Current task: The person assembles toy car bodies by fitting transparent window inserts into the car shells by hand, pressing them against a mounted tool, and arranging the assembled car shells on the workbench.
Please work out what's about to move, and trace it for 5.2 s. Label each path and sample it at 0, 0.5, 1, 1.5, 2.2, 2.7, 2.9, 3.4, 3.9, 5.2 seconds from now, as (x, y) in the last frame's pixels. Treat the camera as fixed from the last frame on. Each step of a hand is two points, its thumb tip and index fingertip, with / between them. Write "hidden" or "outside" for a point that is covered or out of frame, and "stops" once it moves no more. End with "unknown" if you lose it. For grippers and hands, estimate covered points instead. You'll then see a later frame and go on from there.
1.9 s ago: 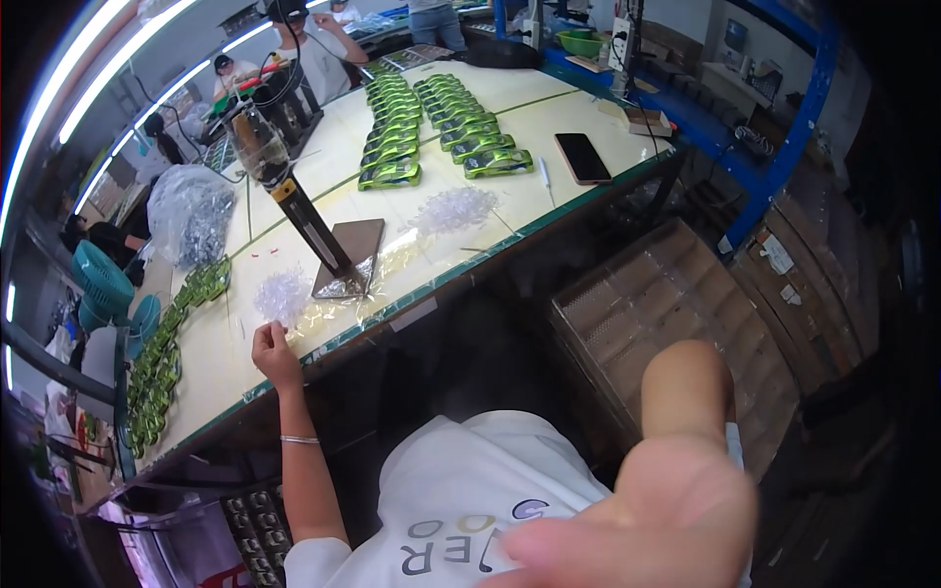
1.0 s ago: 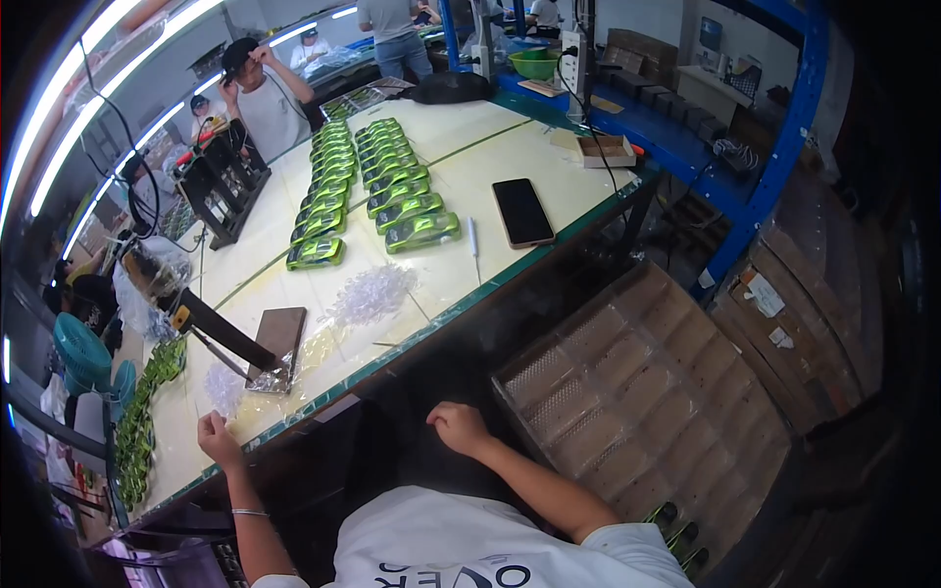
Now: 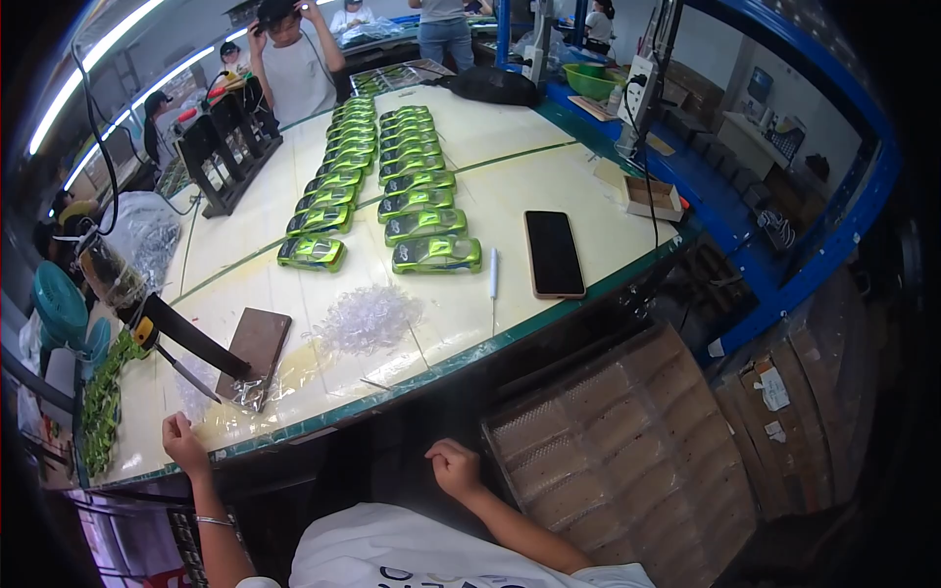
green toy car shell: hidden hidden hidden hidden hidden hidden (108, 414) (108, 414) (120, 412) (287, 517)
left hand: (177, 413)/(184, 420) (178, 412)/(184, 420) (175, 408)/(177, 413) (177, 404)/(170, 396) (190, 408)/(188, 405) (203, 415)/(199, 409) (205, 420)/(199, 415) (143, 417)/(124, 407) (125, 426)/(116, 419) (185, 370)/(188, 368)
right hand: (440, 453)/(431, 454) (425, 452)/(419, 455) (421, 450)/(415, 452) (421, 448)/(418, 450) (435, 444)/(430, 445) (426, 444)/(418, 446) (406, 440)/(397, 441) (365, 439)/(357, 441) (368, 448)/(362, 446) (290, 523)/(284, 503)

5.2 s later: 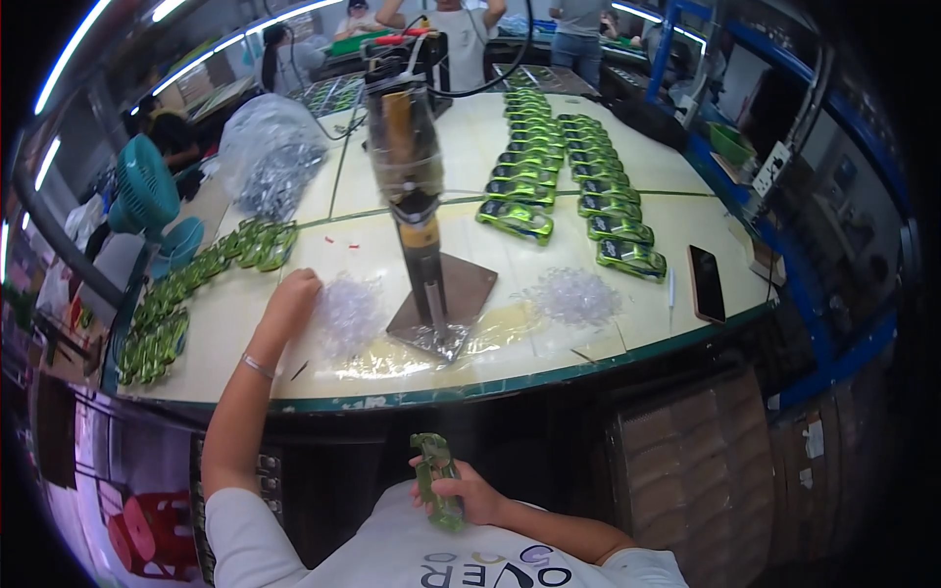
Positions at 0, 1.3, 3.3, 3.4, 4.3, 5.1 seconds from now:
green toy car shell: (437, 479) hidden (502, 408) (503, 407) (491, 409) (485, 422)
left hand: (312, 296)/(317, 294) (262, 318)/(260, 318) (478, 434)/(479, 405) (478, 433)/(479, 405) (470, 434)/(467, 412) (460, 445)/(463, 423)

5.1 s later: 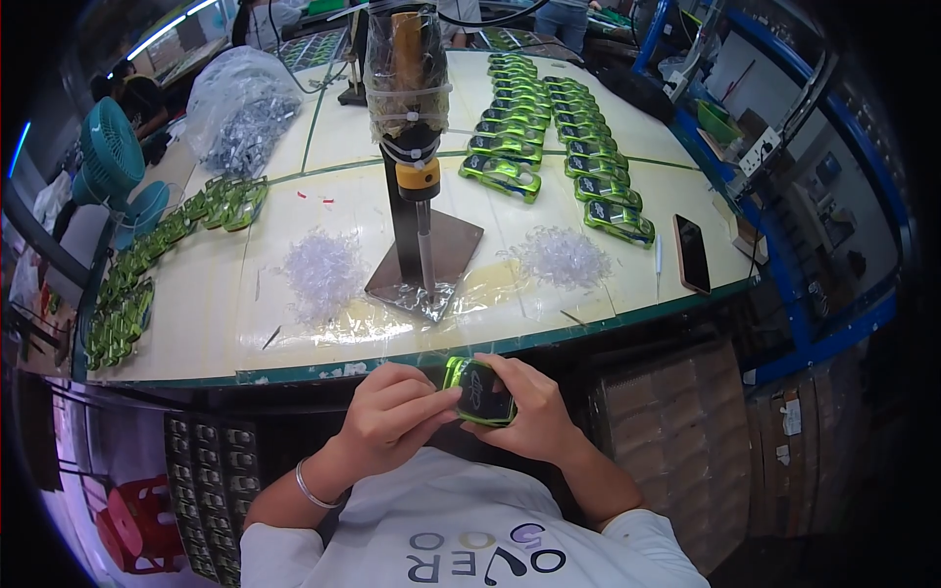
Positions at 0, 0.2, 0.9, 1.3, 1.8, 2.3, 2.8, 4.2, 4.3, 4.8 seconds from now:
green toy car shell: (479, 391) (478, 391) (458, 391) (452, 421) (464, 428) (476, 425) (474, 422) (456, 421) (458, 411) (470, 407)
left hand: (452, 416)/(456, 393) (449, 419)/(454, 394) (428, 402)/(428, 379) (412, 396)/(439, 394) (429, 403)/(455, 399) (439, 398)/(463, 396) (445, 394)/(466, 393) (427, 394)/(450, 393) (434, 394)/(457, 386) (456, 407)/(471, 392)
right hand: (468, 423)/(481, 357) (467, 421)/(481, 357) (454, 416)/(473, 361) (570, 554)/(603, 569) (645, 584)/outside (697, 481)/(684, 483) (617, 259)/(617, 261) (638, 267)/(639, 266) (630, 269)/(629, 267) (501, 370)/(495, 378)

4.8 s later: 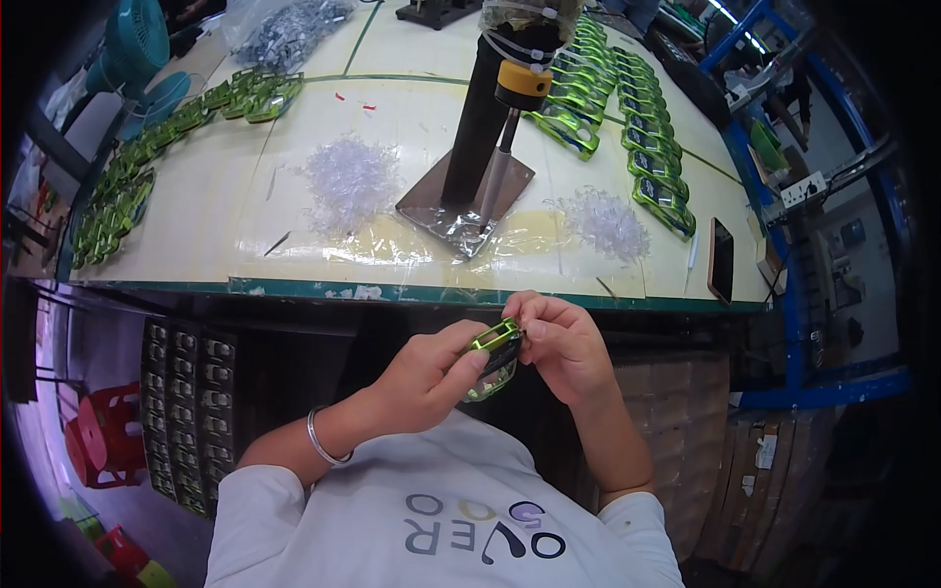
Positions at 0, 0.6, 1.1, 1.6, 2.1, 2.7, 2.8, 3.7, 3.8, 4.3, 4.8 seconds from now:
green toy car shell: (494, 359) (491, 359) (480, 365) (480, 370) (490, 365) (487, 360) (485, 360) (484, 358) (482, 354) (480, 345) (495, 368)
left hand: (480, 356)/(497, 342) (483, 361)/(490, 351) (473, 352)/(491, 342) (473, 351)/(489, 347) (478, 361)/(495, 346) (476, 355)/(490, 346) (474, 357)/(489, 345) (466, 350)/(483, 341) (465, 349)/(481, 338) (473, 371)/(473, 316) (469, 402)/(483, 293)
right hand: (535, 325)/(526, 331) (527, 336)/(523, 332) (516, 341)/(510, 320) (518, 340)/(514, 328) (529, 341)/(525, 334) (529, 339)/(526, 330) (525, 342)/(522, 330) (461, 392)/(503, 320) (463, 387)/(501, 319) (456, 381)/(469, 345) (519, 367)/(506, 300)

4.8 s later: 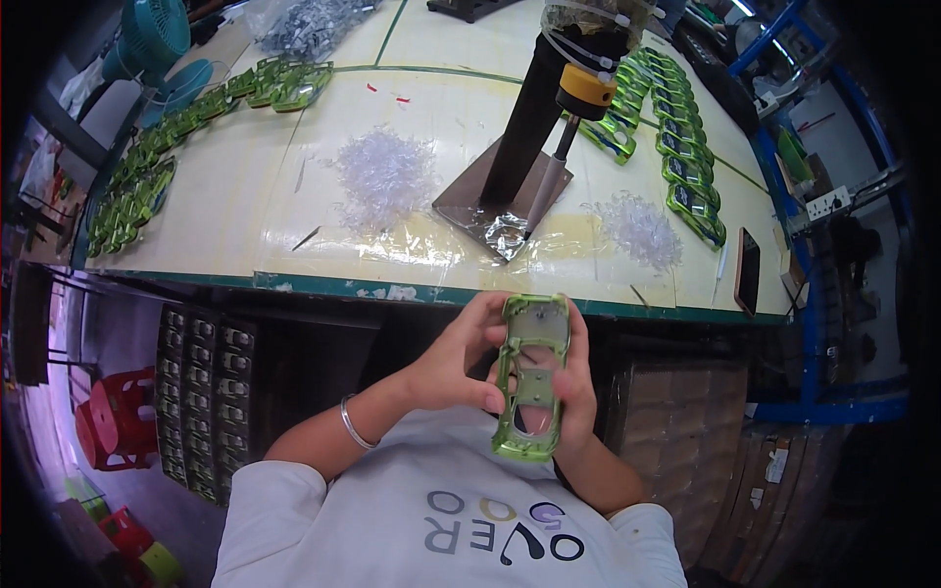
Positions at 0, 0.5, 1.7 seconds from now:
green toy car shell: (532, 376) (555, 311) (577, 309)
left hand: (506, 411)/(520, 298) (542, 349)/(521, 239) (569, 337)/(531, 244)
right hand: (557, 377)/(545, 308) (593, 268)/(514, 260) (626, 272)/(545, 262)

